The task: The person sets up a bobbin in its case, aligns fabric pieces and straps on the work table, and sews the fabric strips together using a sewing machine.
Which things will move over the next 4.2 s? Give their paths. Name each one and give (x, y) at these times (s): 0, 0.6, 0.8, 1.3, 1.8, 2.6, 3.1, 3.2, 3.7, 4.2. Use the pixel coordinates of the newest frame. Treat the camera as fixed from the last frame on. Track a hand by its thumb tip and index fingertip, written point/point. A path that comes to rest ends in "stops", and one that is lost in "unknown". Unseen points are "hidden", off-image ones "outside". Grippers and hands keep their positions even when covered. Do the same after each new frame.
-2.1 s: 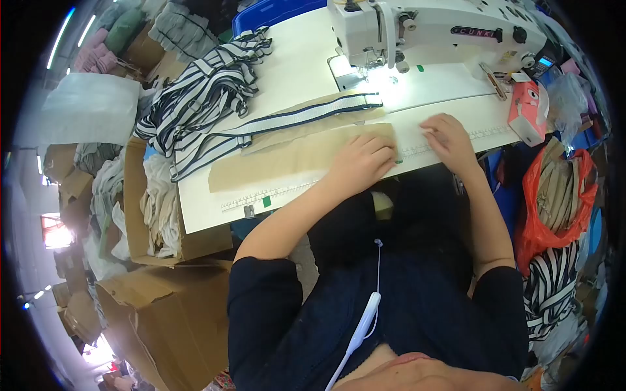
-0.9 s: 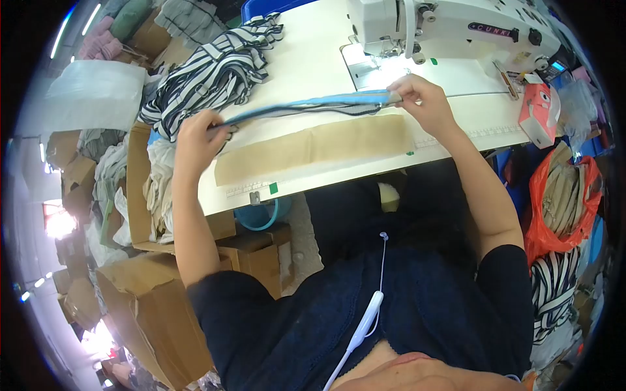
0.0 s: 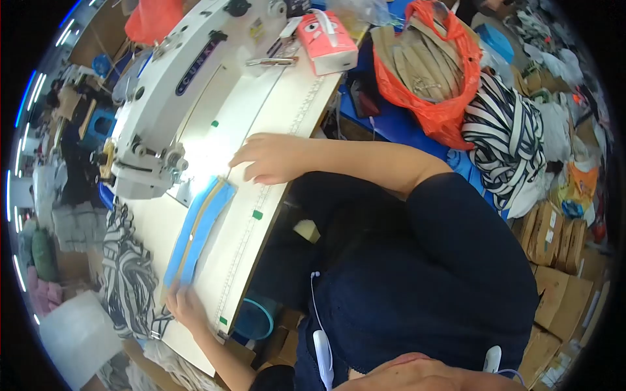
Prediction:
blue fabric strip: hidden hidden hidden (469, 177) (469, 178) (272, 251) (256, 260) (264, 264) (219, 281) (190, 249)
left hand: (189, 291)/(185, 288) (180, 299)/(177, 297) (181, 299)/(179, 298) (180, 299)/(178, 297) (178, 303)/(177, 302) (307, 263)/(248, 220) (255, 250)/(250, 252) (258, 252)/(255, 251) (196, 315)/(194, 315) (167, 278)/(159, 276)
right hand: (259, 177)/(250, 176) (470, 164)/(476, 167) (475, 195)/(480, 187) (471, 195)/(475, 186) (472, 192)/(475, 186) (265, 227)/(267, 233) (248, 249)/(246, 244) (260, 247)/(256, 236) (252, 200)/(259, 193) (213, 190)/(221, 175)

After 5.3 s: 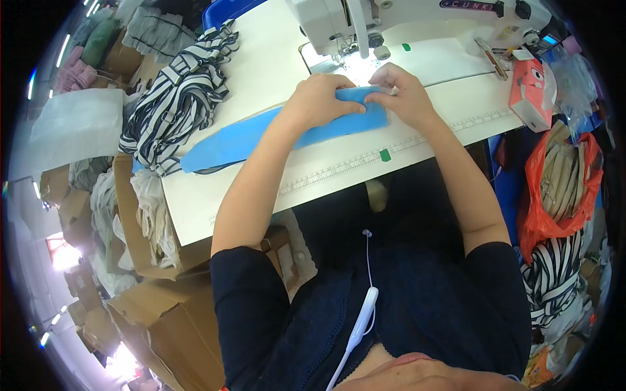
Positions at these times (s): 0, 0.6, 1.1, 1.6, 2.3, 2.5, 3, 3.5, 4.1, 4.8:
blue and beige zipper panel with striped strap: (328, 134) (328, 134) (317, 141) (272, 153) (209, 174) (210, 174) (209, 173) (209, 174) stops
blue fabric strip: (269, 128) (264, 133) (261, 135) (267, 135) (266, 130) (267, 130) (288, 135) (289, 135) (283, 134) (284, 125)
left hand: (360, 112)/(348, 96) (356, 117)/(344, 100) (353, 129)/(345, 100) (348, 110)/(346, 76) (355, 111)/(340, 97) (354, 110)/(340, 98) (355, 105)/(343, 96) (355, 108)/(344, 98) (341, 101)/(336, 94) (337, 93)/(333, 92)
right hand: (367, 100)/(371, 83) (365, 113)/(363, 85) (367, 118)/(357, 83) (366, 119)/(355, 76) (366, 111)/(365, 74) (367, 110)/(370, 90) (365, 105)/(372, 100) (365, 106)/(372, 99) (380, 89)/(380, 86) (379, 145)/(373, 122)

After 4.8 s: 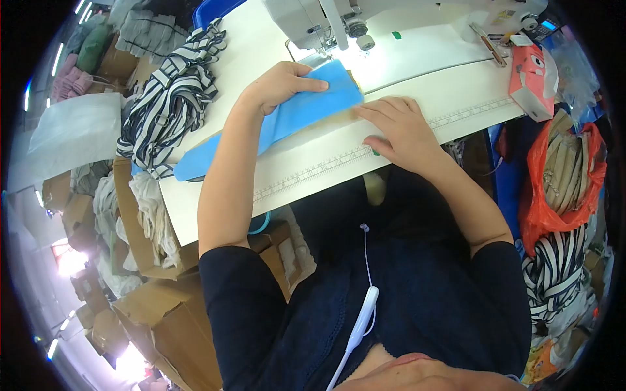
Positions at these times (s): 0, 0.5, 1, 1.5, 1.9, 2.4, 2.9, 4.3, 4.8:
blue and beige zipper panel with striped strap: (196, 180) (339, 91) (334, 93) (332, 101) (330, 111) (329, 107) (333, 107) (281, 83) (167, 183)
beige fabric strip: (318, 122) (319, 128) (346, 103) (348, 104) (349, 99) (349, 103) (353, 106) (294, 120) (209, 132)
blue fabric strip: (272, 123) (263, 129) (260, 132) (260, 140) (259, 146) (260, 145) (258, 146) (236, 135) (272, 126)
left hand: (324, 87)/(321, 85) (313, 100)/(312, 94) (305, 103)/(305, 98) (310, 112)/(311, 109) (309, 120)/(308, 118) (307, 118)/(310, 112) (311, 117)/(311, 111) (264, 99)/(268, 94) (328, 95)/(324, 92)
right hand: (369, 139)/(362, 116) (370, 140)/(361, 116) (368, 139)/(362, 117) (369, 140)/(362, 117) (352, 162)/(339, 138) (356, 164)/(342, 134) (380, 155)/(361, 140) (350, 110)/(343, 91) (355, 106)/(358, 95)

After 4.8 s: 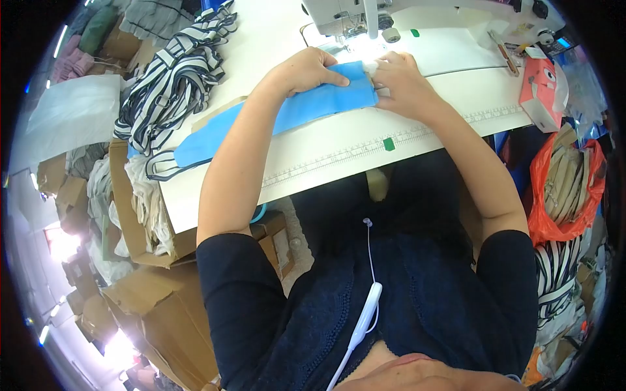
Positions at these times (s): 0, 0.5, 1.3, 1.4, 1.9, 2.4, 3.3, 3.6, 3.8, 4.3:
blue and beige zipper panel with striped strap: (166, 166) (168, 165) (173, 166) (172, 165) (167, 165) (165, 158) (160, 148) stops
beige fabric strip: (215, 114) (217, 116) (218, 118) (218, 118) (213, 116) (219, 106) (229, 96) (233, 96) (236, 95) (229, 84)
blue fabric strip: (282, 112) (284, 113) (284, 108) (285, 107) (285, 109) (267, 109) (265, 110) (267, 110) (267, 110) (261, 93)
left hand: (342, 86)/(338, 82) (340, 87)/(336, 79) (342, 87)/(337, 81) (340, 85)/(334, 78) (347, 86)/(334, 79) (349, 90)/(356, 73) (359, 106)/(354, 83) (358, 106)/(353, 84) (357, 104)/(354, 83) (353, 81)/(347, 66)
right hand: (369, 99)/(373, 88) (379, 95)/(362, 52) (395, 86)/(379, 95) (394, 87)/(378, 96) (391, 94)/(378, 100) (391, 99)/(376, 101) (380, 100)/(369, 98) (382, 100)/(370, 98) (381, 99)/(371, 97) (391, 83)/(365, 80)

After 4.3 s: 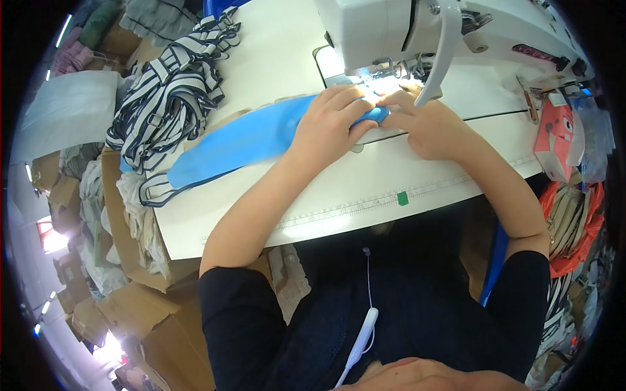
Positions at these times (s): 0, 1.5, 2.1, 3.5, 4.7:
blue and beige zipper panel with striped strap: (156, 190) (166, 191) (163, 192) (160, 188) (169, 193)
blue fabric strip: (266, 131) (269, 130) (267, 131) (266, 125) (258, 116)
left hand: (372, 125)/(367, 108) (369, 117)/(365, 105) (363, 116)/(363, 108) (361, 101)/(358, 94) (356, 87)/(350, 76)
right hand: (412, 128)/(385, 124) (420, 119)/(394, 118) (412, 123)/(385, 121) (409, 114)/(383, 105) (414, 100)/(389, 92)

